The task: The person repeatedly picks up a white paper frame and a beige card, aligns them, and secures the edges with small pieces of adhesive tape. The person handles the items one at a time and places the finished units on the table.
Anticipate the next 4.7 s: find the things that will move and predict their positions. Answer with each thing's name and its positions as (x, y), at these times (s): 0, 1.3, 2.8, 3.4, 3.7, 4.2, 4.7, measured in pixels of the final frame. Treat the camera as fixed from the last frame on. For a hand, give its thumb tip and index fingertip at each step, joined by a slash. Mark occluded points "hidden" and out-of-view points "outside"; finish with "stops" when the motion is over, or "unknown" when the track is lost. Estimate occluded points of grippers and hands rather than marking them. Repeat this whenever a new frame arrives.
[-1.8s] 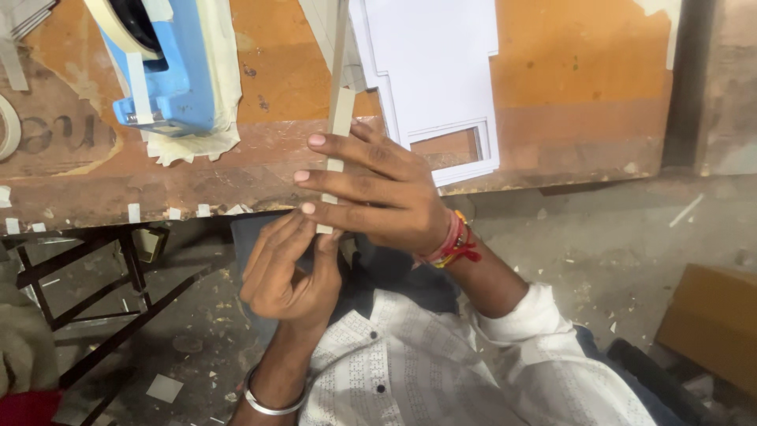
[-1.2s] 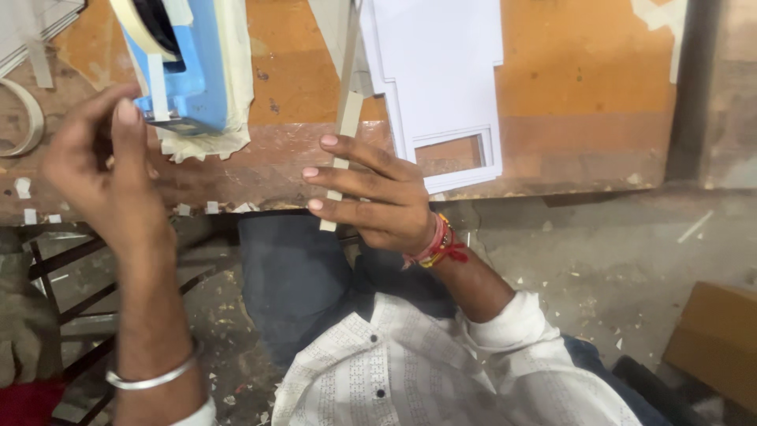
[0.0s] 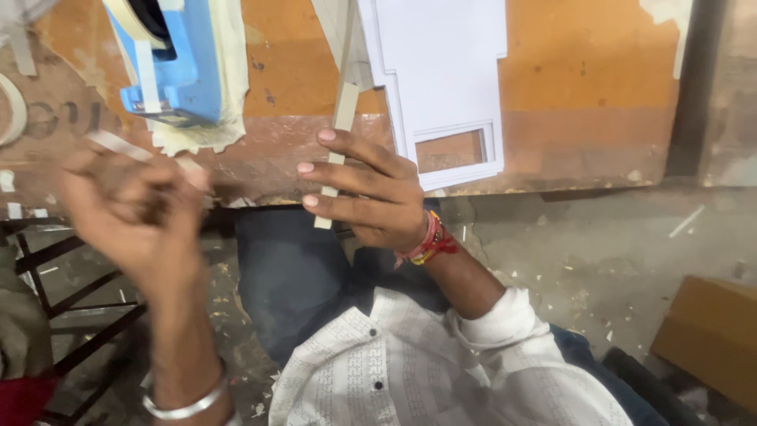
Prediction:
beige window card with white paper backing: (341, 133) (333, 142) (364, 141) (321, 152) (326, 149) (320, 159) (311, 162)
small piece of white tape: (118, 146) (259, 194) (280, 194) (285, 205) (284, 220) (232, 221) (292, 285)
left hand: (195, 168)/(128, 146) (315, 215)/(258, 197) (313, 213)/(279, 191) (325, 253)/(280, 197) (352, 240)/(284, 205) (323, 246)/(240, 214) (304, 263)/(292, 260)
right hand: (325, 191)/(308, 197) (328, 199)/(305, 187) (345, 243)/(348, 189) (322, 267)/(337, 183) (325, 252)/(337, 195) (323, 240)/(323, 219) (319, 237)/(313, 225)

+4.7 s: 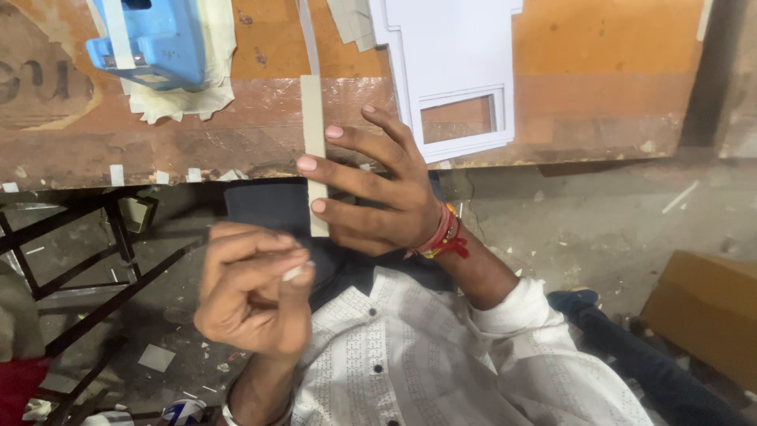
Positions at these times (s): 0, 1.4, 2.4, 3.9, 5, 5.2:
beige window card with white paper backing: (313, 136) (316, 125) (312, 136) (321, 128) (337, 114) (339, 117)
left hand: (306, 249)/(293, 245) (305, 218)/(235, 186) (333, 220)/(329, 200) (353, 202)/(359, 186) (319, 188)/(312, 169) (319, 186)/(314, 172)
right hand: (321, 220)/(316, 207) (325, 242)/(334, 192) (369, 230)/(391, 136) (337, 185)/(345, 172) (341, 177)/(338, 173) (341, 178)/(338, 174)

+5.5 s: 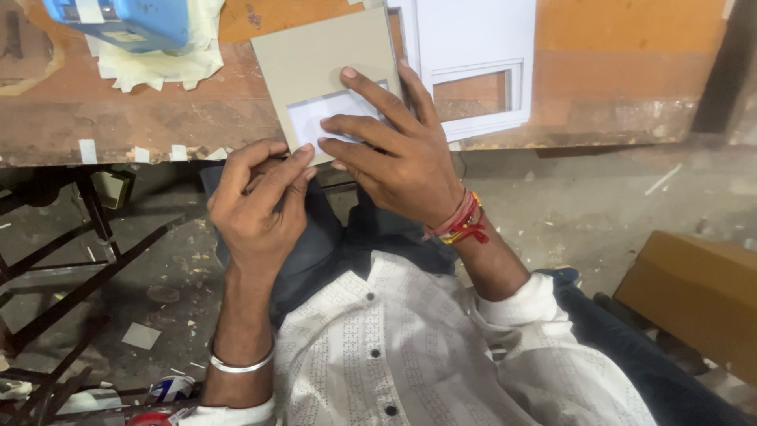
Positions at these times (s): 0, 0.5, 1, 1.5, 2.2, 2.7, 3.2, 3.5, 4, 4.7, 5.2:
small piece of white tape: hidden hidden hidden hidden hidden hidden hidden hidden hidden outside (202, 154)
left hand: (311, 162)/(307, 145) (285, 153)/(289, 139) (282, 144)/(280, 132) (281, 146)/(280, 134) (279, 147)/(279, 135) (282, 147)/(254, 127) (282, 144)/(266, 132) (265, 145)/(251, 131) (79, 19)/(85, 22) (95, 47)/outside (283, 173)/(211, 157)
right hand: (332, 159)/(325, 151) (335, 164)/(328, 151) (353, 171)/(352, 144) (389, 165)/(372, 148) (387, 176)/(371, 153) (344, 162)/(343, 139) (343, 164)/(344, 153) (338, 158)/(340, 152) (337, 160)/(339, 152) (336, 161)/(338, 153) (334, 166)/(336, 158)

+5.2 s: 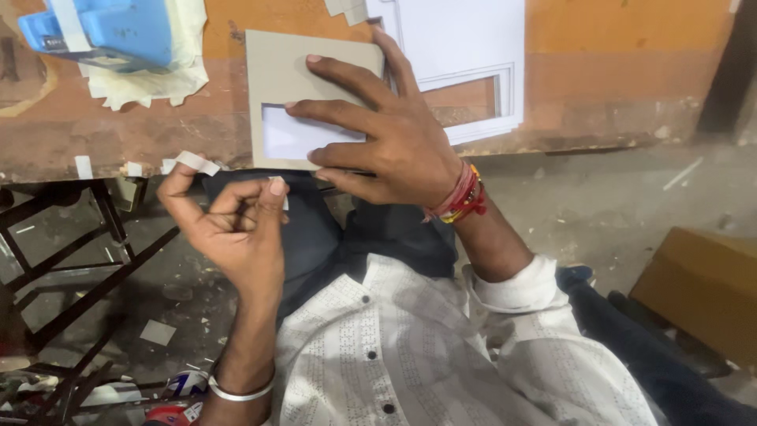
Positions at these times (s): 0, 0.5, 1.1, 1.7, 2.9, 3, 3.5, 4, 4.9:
beige window card with white paper backing: (316, 102) (322, 105) (316, 110) (316, 115) (320, 115) (313, 131) (307, 105) (311, 108) (305, 111)
small piece of white tape: (198, 163) (224, 142) (223, 158) (233, 164) (217, 185) (209, 188) (107, 76) (285, 172) (223, 139)
small piece of white tape: (280, 193) (290, 182) (288, 182) (298, 191) (295, 176) (292, 194) hidden hidden hidden
left hand: (277, 180)/(206, 166) (287, 164)/(228, 144) (289, 184)/(227, 158) (295, 188)/(237, 170) (285, 196)/(218, 181) (292, 198)/(215, 183) (228, 149)/(140, 131) (304, 187)/(270, 158) (286, 176)/(213, 136)
right hand: (327, 173)/(328, 165) (332, 178)/(329, 167) (331, 182)/(332, 169) (332, 175)/(348, 172) (340, 178)/(348, 174) (335, 187)/(347, 187) (330, 224)/(326, 186) (316, 195)/(290, 82) (334, 174)/(316, 115)

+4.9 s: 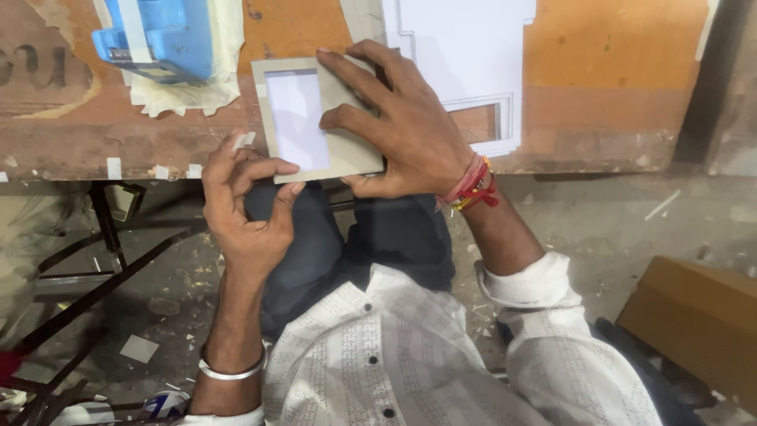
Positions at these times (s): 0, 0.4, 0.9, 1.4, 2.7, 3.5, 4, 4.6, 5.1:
beige window card with white paper backing: (322, 118) (317, 116) (317, 115) (315, 120) (302, 151) (334, 124) (320, 115) (326, 117) (331, 118)
left hand: (299, 179)/(237, 136) (296, 179)/(232, 130) (296, 178)/(237, 135) (294, 178)/(230, 136) (337, 206)/(323, 199) (310, 164)/(291, 131) (332, 187)/(300, 152) (314, 180)/(296, 156) (308, 171)/(301, 167)
right hand: (344, 178)/(331, 122) (346, 178)/(330, 122) (364, 173)/(344, 130) (363, 179)/(345, 131) (369, 218)/(349, 166) (343, 268)/(376, 211) (347, 199)/(349, 142) (358, 174)/(340, 119) (354, 181)/(331, 124)

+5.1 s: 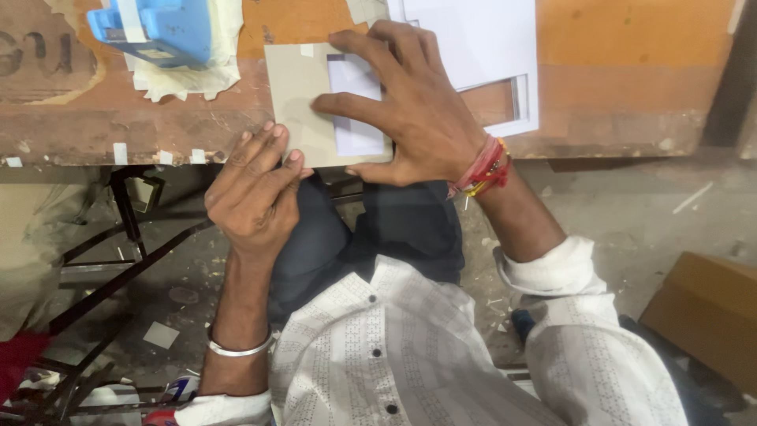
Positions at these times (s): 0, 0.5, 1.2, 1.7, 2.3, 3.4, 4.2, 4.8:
beige window card with white paper backing: (329, 105) (329, 106) (332, 110) (331, 111) (325, 118) (320, 243) (338, 136) (308, 148)
strip of white tape: hidden (135, 14) (109, 58) (25, 32) (224, 164) (134, 263) (179, 116) (309, 182)
small piece of white tape: hidden hidden hidden (142, 36) (310, 193) (338, 303) (282, 102) (245, 129)
left hand: (307, 160)/(299, 156) (143, 97)/(149, 92) (131, 75)/(128, 93) (161, 89)/(67, 78) (302, 176)/(239, 164) (253, 227)/(145, 249) (275, 149)/(200, 126) (337, 197)/(315, 181)
right hand: (352, 170)/(328, 111) (353, 172)/(320, 114) (355, 172)/(320, 116) (354, 173)/(318, 115) (358, 182)/(312, 124) (392, 297)/(340, 230) (380, 238)/(405, 208) (408, 194)/(413, 171)

